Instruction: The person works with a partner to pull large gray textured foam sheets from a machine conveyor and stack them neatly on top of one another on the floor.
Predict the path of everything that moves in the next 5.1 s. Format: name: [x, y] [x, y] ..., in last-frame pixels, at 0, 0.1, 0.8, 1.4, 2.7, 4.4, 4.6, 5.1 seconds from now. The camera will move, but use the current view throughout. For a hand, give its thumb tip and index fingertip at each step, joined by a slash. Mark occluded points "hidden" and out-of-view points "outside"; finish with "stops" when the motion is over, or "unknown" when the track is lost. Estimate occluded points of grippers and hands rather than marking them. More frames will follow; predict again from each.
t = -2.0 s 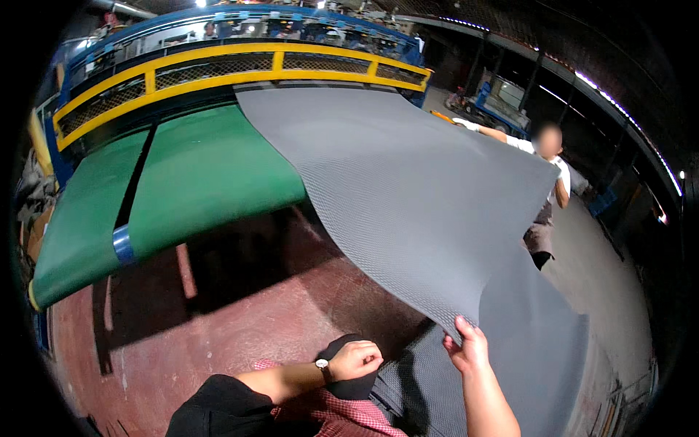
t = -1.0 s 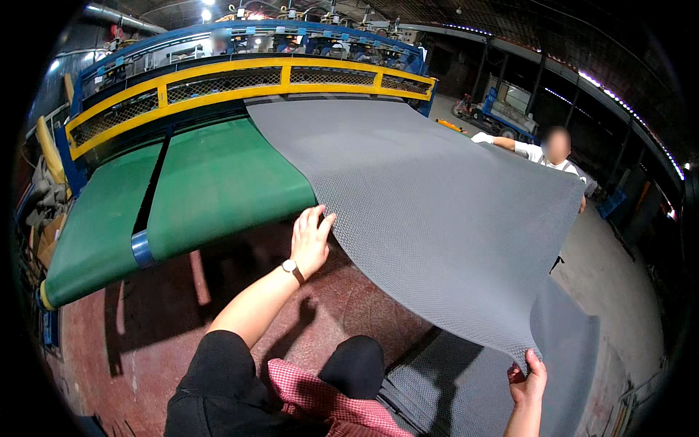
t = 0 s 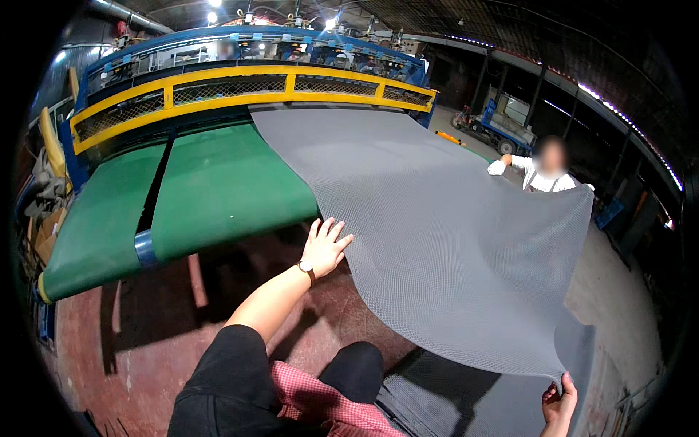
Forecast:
gray textured foam sheet: [431, 213] [431, 214] [429, 227] [422, 244] [410, 181] [519, 355] [501, 388] [510, 383]
left hand: [340, 253]/[350, 235] [343, 256]/[352, 239] [370, 293]/[377, 281] [389, 319]/[393, 308] [384, 269]/[384, 266] [428, 372]/[431, 359] [429, 435]/[426, 431] [374, 381]/[363, 369]
right hand: [570, 372]/[567, 378] [570, 374]/[567, 379] [576, 381]/[573, 386] [593, 373]/[587, 380] outside [629, 384]/[632, 379] unknown

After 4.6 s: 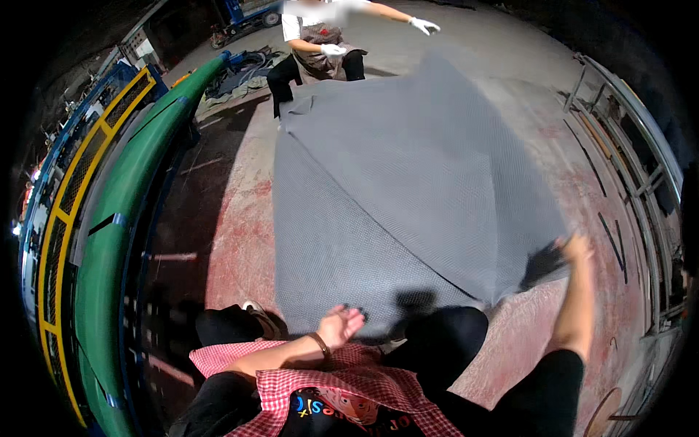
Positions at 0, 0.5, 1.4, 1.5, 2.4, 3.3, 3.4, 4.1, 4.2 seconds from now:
gray textured foam sheet: [399, 197] [397, 168] [475, 181] [496, 193] [410, 156] [405, 169] [395, 172] [232, 244] [232, 244]
left hand: [348, 311]/[348, 308] [290, 302]/[278, 301] [292, 292]/[286, 285] [290, 289]/[284, 282] [291, 216]/[290, 203] [289, 286]/[285, 276] [288, 283]/[286, 275] [218, 270]/[209, 268] [198, 266]/[189, 271]
right hand: [560, 239]/[578, 227] [466, 234]/[463, 240] [490, 257]/[499, 258] [520, 271]/[533, 282] [515, 244]/[516, 241] [532, 266]/[527, 268] [530, 270]/[527, 272] [456, 250]/[458, 244] [454, 254]/[456, 248]

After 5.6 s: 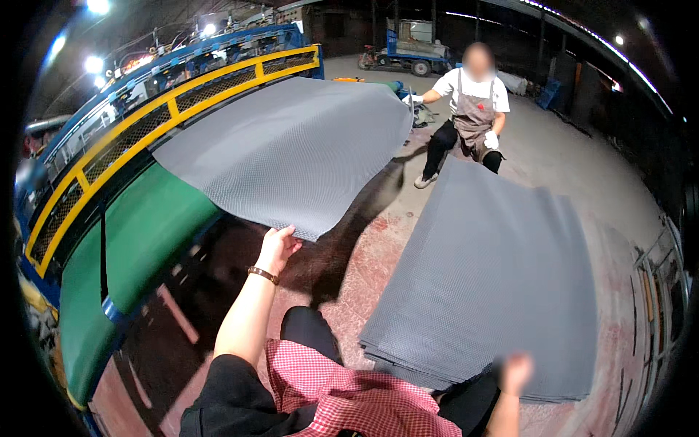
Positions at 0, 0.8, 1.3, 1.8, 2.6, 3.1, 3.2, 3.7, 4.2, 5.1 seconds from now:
gray textured foam sheet: [300, 142] [318, 157] [324, 160] [331, 172] [332, 175] [334, 177] [334, 176] [342, 176] [348, 180] [367, 180]
left hand: [292, 227]/[291, 227] [338, 248]/[335, 249] [380, 260]/[381, 258] [404, 273]/[406, 274] [388, 304]/[391, 313] [247, 228]/[238, 239] [241, 218]/[236, 228] [233, 211]/[238, 217] [253, 222]/[258, 225] [276, 234]/[277, 234]
right hand: [515, 355]/[517, 356] [512, 356]/[513, 356] [511, 355]/[513, 356] [463, 310]/[441, 317] [454, 284]/[451, 288] [519, 281]/[512, 282] [526, 281]/[520, 283] [560, 280]/[554, 283] [591, 279]/[585, 282] [611, 289]/[605, 293]

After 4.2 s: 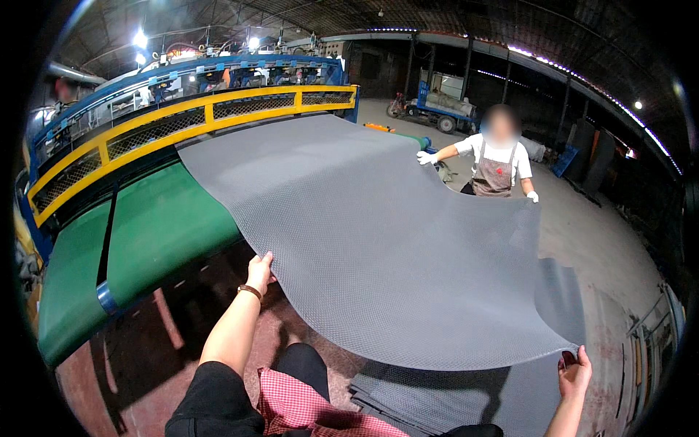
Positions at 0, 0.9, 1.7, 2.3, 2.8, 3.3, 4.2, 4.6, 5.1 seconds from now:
gray textured foam sheet: [371, 232] [389, 235] [305, 176] [291, 195] [367, 199] [522, 309] [512, 355] [488, 347] [488, 356]
left hand: [269, 252]/[273, 256] [289, 269]/[291, 269] [319, 280]/[320, 275] [343, 268]/[352, 272] [257, 270]/[276, 269] [427, 364]/[429, 354] [468, 384]/[470, 378] [347, 311]/[352, 306] [344, 367]/[328, 382]
right hand: [585, 347]/[578, 349] [601, 356]/[595, 360] outside [397, 211]/[410, 220] [434, 264]/[432, 260] [639, 348]/[642, 344] outside outside outside

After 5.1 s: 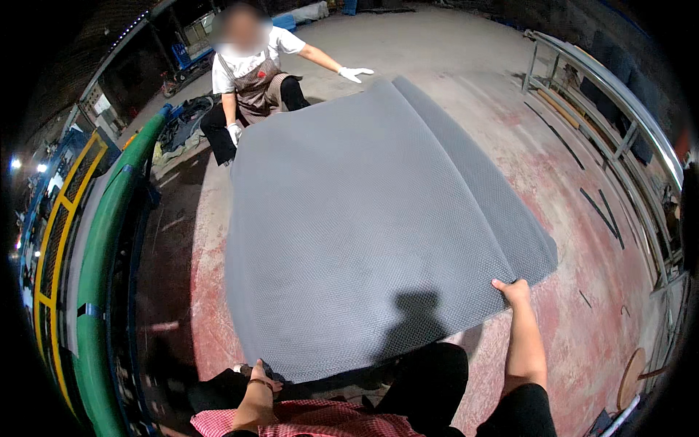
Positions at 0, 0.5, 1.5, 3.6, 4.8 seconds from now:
gray textured foam sheet: [360, 235] [361, 225] [360, 223] [210, 326] [210, 326]
gray textured foam sheet: [79, 246] [79, 246] [79, 246] [90, 295] [98, 294]
left hand: [261, 359]/[271, 377] [253, 354]/[261, 363] [320, 353]/[321, 353] [129, 348]/[130, 345] [155, 345]/[156, 334]
right hand: [497, 281]/[513, 280] [510, 212]/[516, 203] [506, 294]/[513, 287] unknown

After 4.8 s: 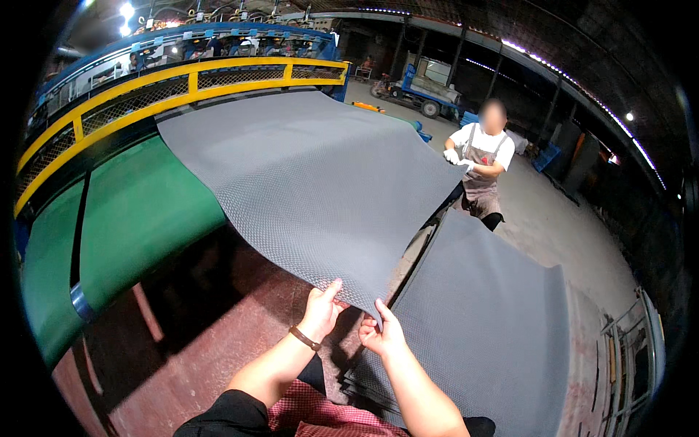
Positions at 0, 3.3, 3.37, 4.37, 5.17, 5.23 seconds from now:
gray textured foam sheet: [317, 180] [351, 244] [356, 244] [369, 243] [424, 244] [429, 247]
left hand: [338, 282]/[344, 276] [313, 333]/[305, 321] [308, 326]/[299, 316] [244, 215]/[237, 218] [271, 209]/[271, 210] [285, 210]/[285, 211]
right hand: [380, 301]/[374, 307] [476, 381]/[473, 389] [477, 381]/[474, 389] [500, 380]/[497, 387] [572, 363]/[569, 358] [588, 360]/[585, 355]

